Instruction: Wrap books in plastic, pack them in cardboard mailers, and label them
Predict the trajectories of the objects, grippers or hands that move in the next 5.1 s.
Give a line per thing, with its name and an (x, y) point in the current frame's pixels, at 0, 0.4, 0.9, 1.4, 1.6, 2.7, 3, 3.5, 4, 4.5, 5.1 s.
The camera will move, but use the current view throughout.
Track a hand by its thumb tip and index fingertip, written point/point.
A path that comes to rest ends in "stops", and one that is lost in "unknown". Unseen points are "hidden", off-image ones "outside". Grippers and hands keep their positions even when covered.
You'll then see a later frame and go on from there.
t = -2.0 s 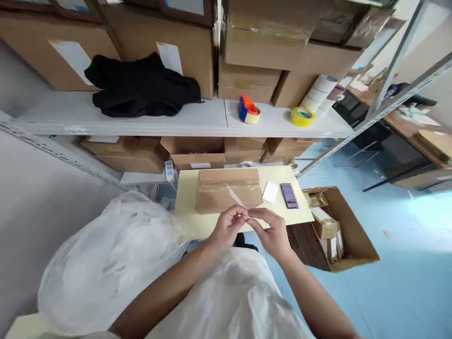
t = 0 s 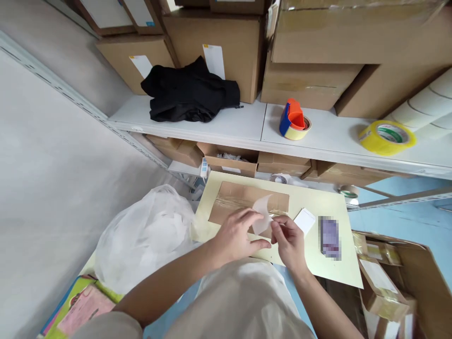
white shipping label: (262, 214) (263, 238) (252, 246) (251, 208) (251, 207) (251, 205) (252, 207) (272, 228) outside outside outside
taped cardboard mailer box: (249, 206) (249, 206) (249, 206) (249, 206) (249, 206) (249, 206) (249, 206) (270, 229) outside outside outside
left hand: (269, 242)/(265, 223) (244, 236)/(245, 231) (236, 238)/(232, 225) (237, 205)/(237, 191) (238, 204)/(239, 191) (238, 202)/(233, 185) (217, 192)/(215, 187) (236, 200)/(236, 193) (446, 293)/(419, 277) outside (316, 267)/(310, 251)
right hand: (272, 224)/(270, 222) (283, 241)/(292, 223) (272, 248)/(272, 251) (267, 208)/(266, 210) (266, 209)/(266, 209) (269, 215)/(279, 205) (294, 224)/(303, 220) (334, 269)/(324, 248) unknown

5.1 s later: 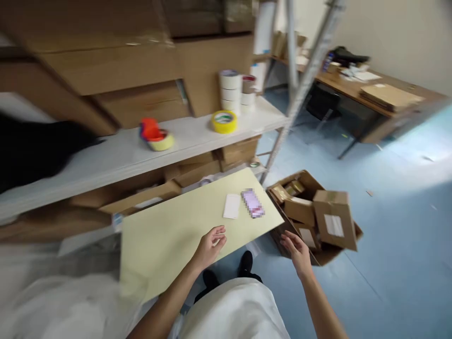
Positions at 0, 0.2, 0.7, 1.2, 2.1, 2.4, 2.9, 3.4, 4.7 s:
pink book with an eye on the cover: outside outside outside outside outside outside outside outside (162, 260)
left hand: (227, 237)/(225, 228) (167, 270)/(169, 258) outside outside outside unknown
right hand: (287, 237)/(284, 232) (228, 242)/(227, 235) (142, 319)/(141, 320) outside outside outside outside unknown

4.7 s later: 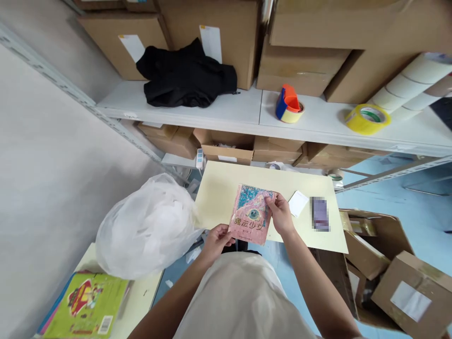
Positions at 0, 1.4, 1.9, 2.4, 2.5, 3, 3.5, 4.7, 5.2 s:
pink book with an eye on the cover: (252, 214) (257, 209) (267, 217) (274, 213) (274, 213) (273, 212) (272, 212) (266, 208) (263, 202)
left hand: (234, 232)/(232, 233) (237, 219)/(239, 209) (244, 216)/(243, 215) (254, 228)/(255, 222) (254, 228)/(256, 223) (250, 227)/(249, 222) (248, 224)/(245, 218) (245, 210)/(240, 219) (244, 208)/(243, 198)
right hand: (269, 198)/(270, 201) (273, 189)/(272, 188) (287, 204)/(282, 194) (293, 191)/(293, 186) (294, 193)/(294, 188) (293, 192)/(291, 188) (295, 195)/(294, 186) (284, 195)/(281, 194) (276, 212)/(272, 209)

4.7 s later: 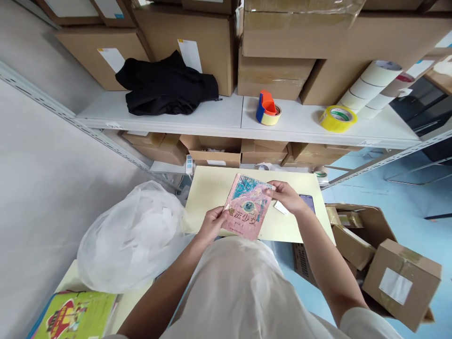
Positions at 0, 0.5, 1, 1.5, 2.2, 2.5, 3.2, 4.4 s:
pink book with an eye on the cover: (247, 206) (246, 202) (244, 204) (220, 196) (205, 181) stops
left hand: (229, 210)/(226, 220) (230, 209)/(229, 200) (228, 213)/(227, 202) (207, 205)/(209, 196) (194, 188)/(198, 182) (194, 188)/(197, 181) (205, 187)/(206, 184) (269, 113)/(264, 110)
right hand: (265, 193)/(263, 192) (260, 210)/(257, 208) (258, 210)/(252, 207) (229, 201)/(229, 201) (215, 186)/(214, 184) (215, 186)/(215, 183) (231, 197)/(231, 195) (271, 112)/(276, 111)

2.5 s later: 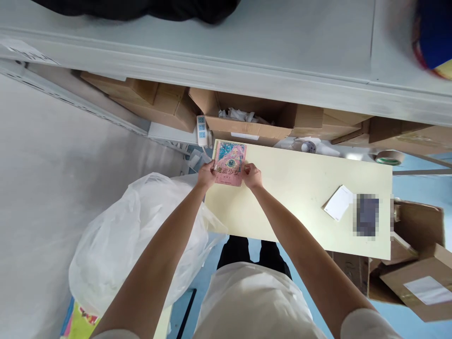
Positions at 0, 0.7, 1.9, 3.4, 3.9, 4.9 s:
orange and blue tape dispenser: (434, 40) (434, 40) (442, 19) (311, 207) (320, 210) (323, 210)
left hand: (214, 172)/(217, 161) (234, 179)/(233, 172) outside (322, 237)/(307, 214) (298, 240)/(285, 226) (181, 337)/(176, 313)
right hand: (243, 172)/(243, 168) (276, 201)/(274, 197) outside (326, 233)/(331, 216) (344, 240)/(339, 224) (208, 297)/(199, 285)

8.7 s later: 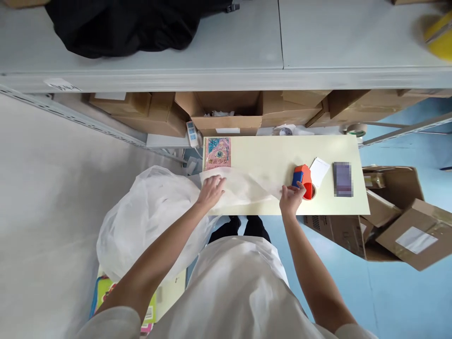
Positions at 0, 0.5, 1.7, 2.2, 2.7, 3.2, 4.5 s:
pink book with an eye on the cover: (218, 153) (218, 153) (221, 147) (267, 188) (272, 189) (271, 189) (261, 191)
translucent plastic wrap sheet: (242, 187) (251, 186) (241, 190) (241, 190) (250, 190) (250, 191) (245, 192)
left hand: (223, 192)/(226, 181) (236, 209)/(240, 189) (209, 167)/(209, 160) (256, 204)/(259, 201) (266, 210)/(266, 196) (268, 213)/(264, 196) (244, 191)/(247, 194)
right hand: (285, 185)/(296, 181) (263, 193)/(267, 177) (230, 160)/(232, 152) (280, 201)/(277, 196) (287, 206)/(292, 196) (283, 202)/(284, 201) (262, 205)/(257, 202)

